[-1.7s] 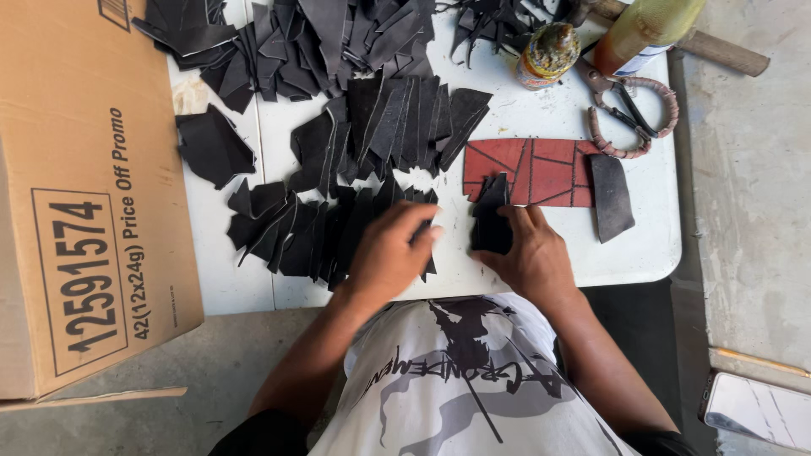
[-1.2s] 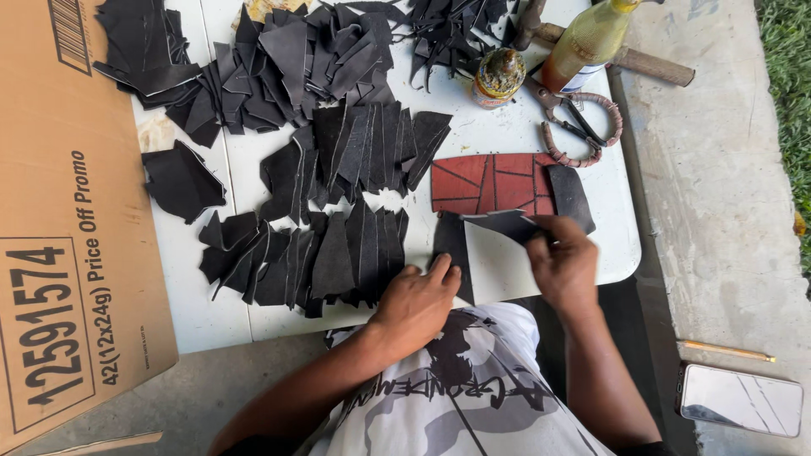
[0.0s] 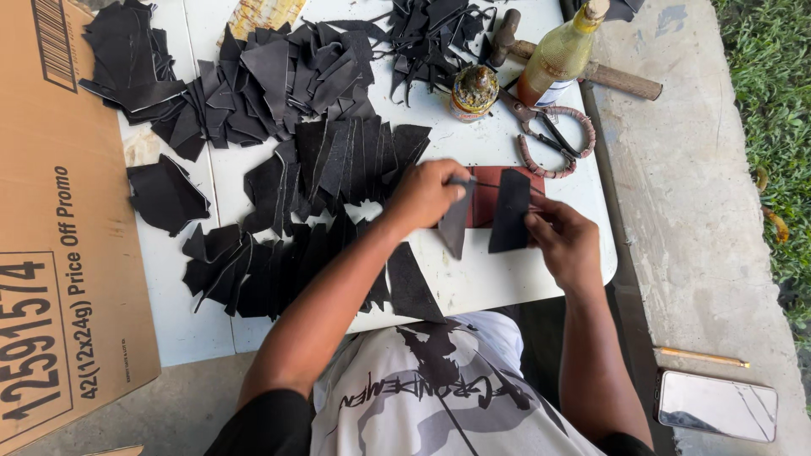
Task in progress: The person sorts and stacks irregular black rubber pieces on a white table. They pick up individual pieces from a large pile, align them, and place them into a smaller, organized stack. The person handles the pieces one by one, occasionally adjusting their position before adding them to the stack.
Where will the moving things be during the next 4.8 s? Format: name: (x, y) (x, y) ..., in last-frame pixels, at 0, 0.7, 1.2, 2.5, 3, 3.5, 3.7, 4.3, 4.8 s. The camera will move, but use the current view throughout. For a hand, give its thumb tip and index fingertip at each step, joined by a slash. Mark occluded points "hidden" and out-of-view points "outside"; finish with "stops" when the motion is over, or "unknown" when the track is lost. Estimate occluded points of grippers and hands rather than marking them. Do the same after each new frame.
oblong black rubber piece: (509, 210) (494, 201) (493, 207) (498, 202) (493, 204) (492, 208) (490, 209) stops
left hand: (461, 192)/(465, 179) (458, 193)/(450, 170) (444, 240)/(452, 167) (469, 181)/(471, 166) (464, 181)/(464, 168) (464, 181)/(462, 171) (464, 182)/(461, 171) (471, 168)/(468, 165) (464, 187)/(466, 174)
right hand: (531, 215)/(532, 200) (499, 250)/(520, 197) (517, 253)/(542, 179) (511, 184)/(513, 167) (504, 185)/(507, 175) (500, 189)/(505, 175) (498, 190)/(505, 176) (521, 206)/(531, 157) (498, 211)/(504, 179)

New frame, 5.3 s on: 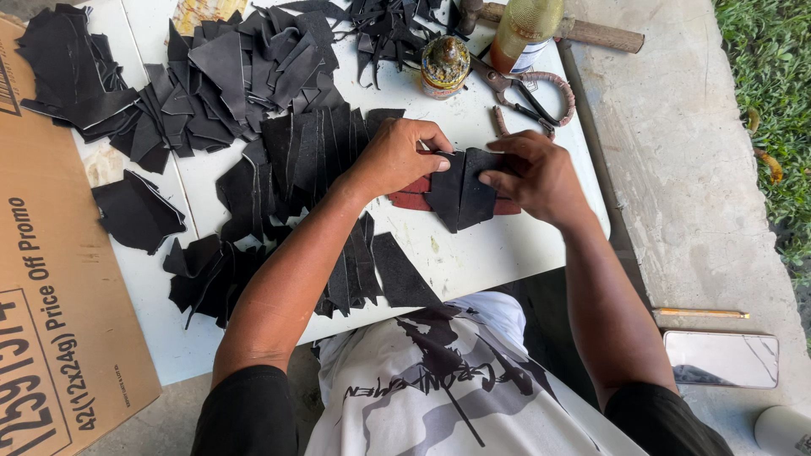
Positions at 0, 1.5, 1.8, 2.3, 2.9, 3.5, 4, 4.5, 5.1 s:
left hand: (446, 165)/(447, 151) (447, 141)/(447, 128) (447, 164)/(445, 147) (465, 176)/(471, 154) (467, 154)/(476, 148) (466, 166)/(475, 146) (469, 161)/(475, 141) (473, 154)/(478, 137) (472, 161)/(477, 148)
right hand: (487, 179)/(496, 149) (474, 177)/(485, 143) (473, 173)/(481, 144) (492, 175)/(491, 158) (487, 171)/(493, 158) (485, 171)/(493, 161) (491, 160)/(496, 151) stops

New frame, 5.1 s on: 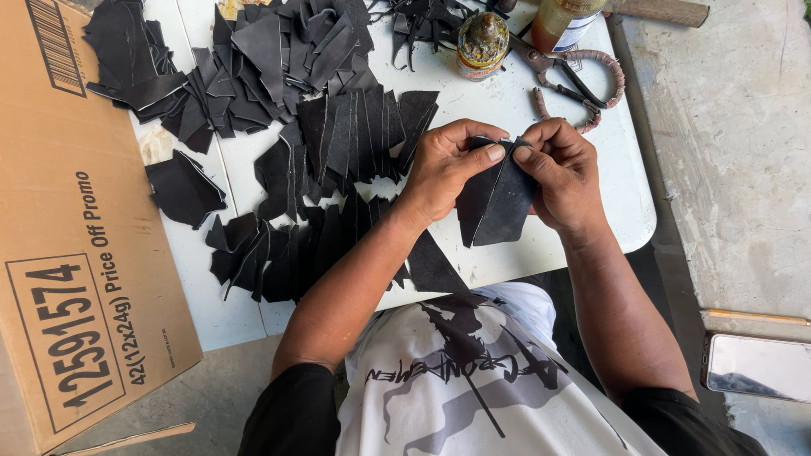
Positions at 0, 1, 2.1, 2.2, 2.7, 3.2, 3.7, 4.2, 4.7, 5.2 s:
tapered dark gray rubber piece: (478, 194) (469, 212) (474, 184) (474, 186) (470, 174) (477, 166) (475, 163) (473, 173) (476, 161) (475, 147)
oblong black rubber piece: (509, 194) (503, 204) (506, 180) (507, 183) (507, 173) (513, 169) (514, 166) (513, 173) (517, 160) (512, 150)
left hand: (499, 152)/(505, 138) (481, 185)/(490, 160) (483, 164)/(484, 148) (483, 182)/(486, 162) (479, 173)/(483, 155) (473, 189)/(484, 180) (479, 187)/(478, 154) (480, 198)/(490, 166) (480, 194)/(480, 165) (475, 178)/(474, 160)
right hand: (522, 150)/(525, 146) (507, 192)/(500, 182) (499, 172)/(505, 172) (504, 174)/(505, 170) (506, 188)/(505, 174) (507, 195)/(495, 180) (498, 193)/(497, 176) (505, 195)/(496, 184) (503, 196)/(500, 167) (498, 194)/(497, 168)

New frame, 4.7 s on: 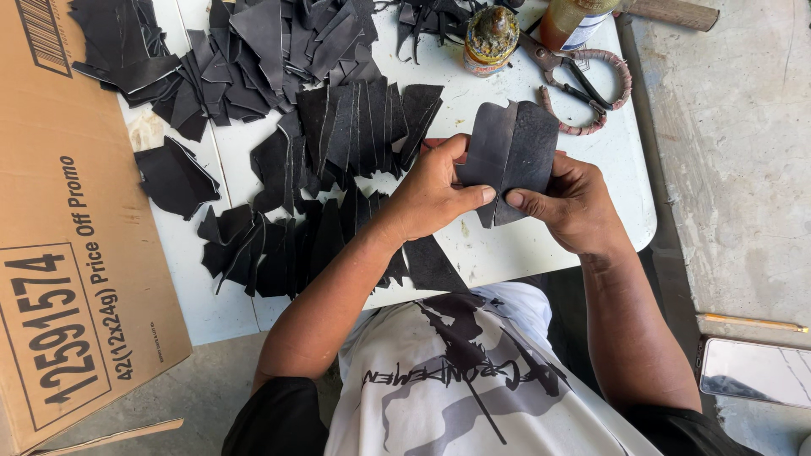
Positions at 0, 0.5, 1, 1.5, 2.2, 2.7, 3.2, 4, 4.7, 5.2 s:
tapered dark gray rubber piece: (487, 160) (485, 144) (493, 139) (499, 135) (490, 145) (488, 148) (479, 140) (484, 146) (484, 176) (480, 187)
oblong black rubber piece: (528, 160) (524, 149) (534, 141) (539, 138) (534, 146) (531, 146) (523, 139) (522, 146) (521, 177) (518, 186)
left hand: (490, 194)/(490, 164) (484, 177)/(483, 158) (483, 195)/(495, 181) (489, 194)/(499, 166) (490, 196)/(490, 160) (489, 194)/(486, 163) (485, 203)/(481, 152) (484, 199)/(481, 170) (486, 202)/(486, 181) (485, 204)/(480, 164)
right hand: (513, 196)/(510, 167) (507, 194)/(507, 167) (514, 196)/(509, 166) (519, 197)/(515, 158) (520, 200)/(512, 170) (508, 202)/(506, 181) (513, 200)/(509, 163) (498, 202)/(500, 169) (511, 201)/(503, 191) (506, 208)/(497, 193)

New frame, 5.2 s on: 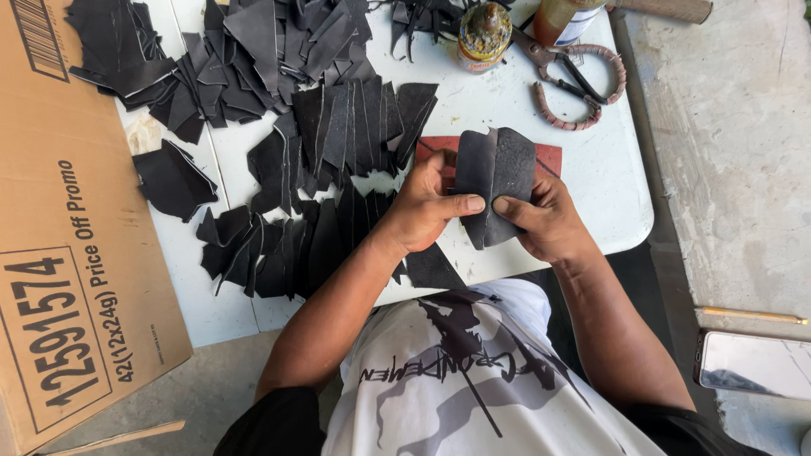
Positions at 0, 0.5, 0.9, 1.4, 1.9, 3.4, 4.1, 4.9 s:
tapered dark gray rubber piece: (474, 184) (466, 209) (483, 206) (476, 159) (472, 161) (475, 160) (467, 172) (467, 140)
oblong black rubber piece: (511, 182) (502, 206) (511, 202) (502, 151) (500, 151) (502, 151) (503, 167) (510, 140)
left hand: (478, 200)/(474, 160) (477, 187)/(483, 160) (497, 164)/(496, 151) (478, 141)/(477, 116) (478, 139)/(473, 122) (479, 139)/(472, 123) (472, 134)/(479, 122) (471, 178)/(463, 143)
right hand: (499, 204)/(491, 189) (503, 182)/(500, 181) (507, 170)/(516, 171) (473, 199)/(484, 158) (477, 191)/(486, 155) (477, 219)/(493, 176) (538, 183)/(555, 143) (506, 155)/(504, 145)

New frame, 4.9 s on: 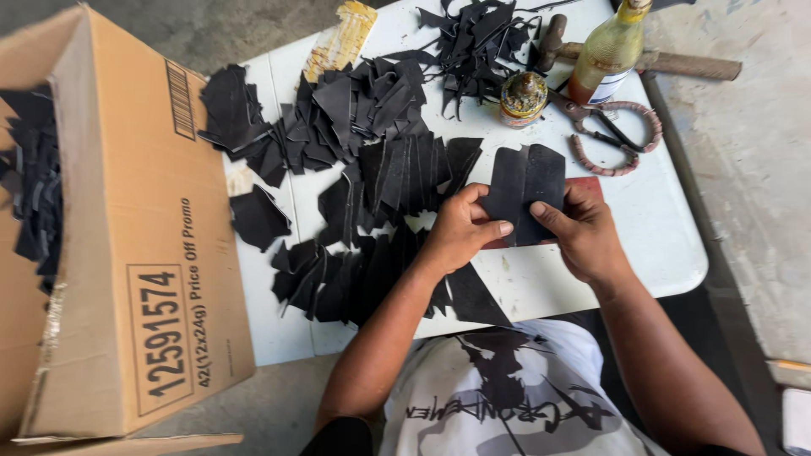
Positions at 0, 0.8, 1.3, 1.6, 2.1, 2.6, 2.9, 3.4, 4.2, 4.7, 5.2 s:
tapered dark gray rubber piece: (504, 194) (500, 195) (499, 195) (501, 198) (505, 206) (505, 209) (503, 215) (504, 223) (279, 228) (250, 232) (250, 232)
oblong black rubber piece: (542, 193) (535, 195) (534, 193) (535, 198) (528, 202) (528, 205) (528, 209) (537, 216) (293, 224) (267, 223) (267, 223)
left hand: (509, 226)/(501, 197) (508, 214)/(508, 189) (515, 212)/(515, 196) (515, 200)/(512, 190) (515, 197)/(508, 180) (514, 204)/(501, 190) (508, 203)/(498, 192) (498, 197)/(502, 195) (273, 227)/(257, 222) (390, 237)/(383, 223) (404, 238)/(399, 225)
right hand: (539, 205)/(537, 197) (537, 217)/(533, 204) (539, 205)/(540, 196) (525, 205)/(520, 197) (551, 215)/(576, 170) (515, 257)/(519, 216) (529, 247)/(525, 240) (555, 238)/(567, 202) (545, 239)/(547, 221) (467, 341)/(453, 286) (477, 265)/(479, 244)

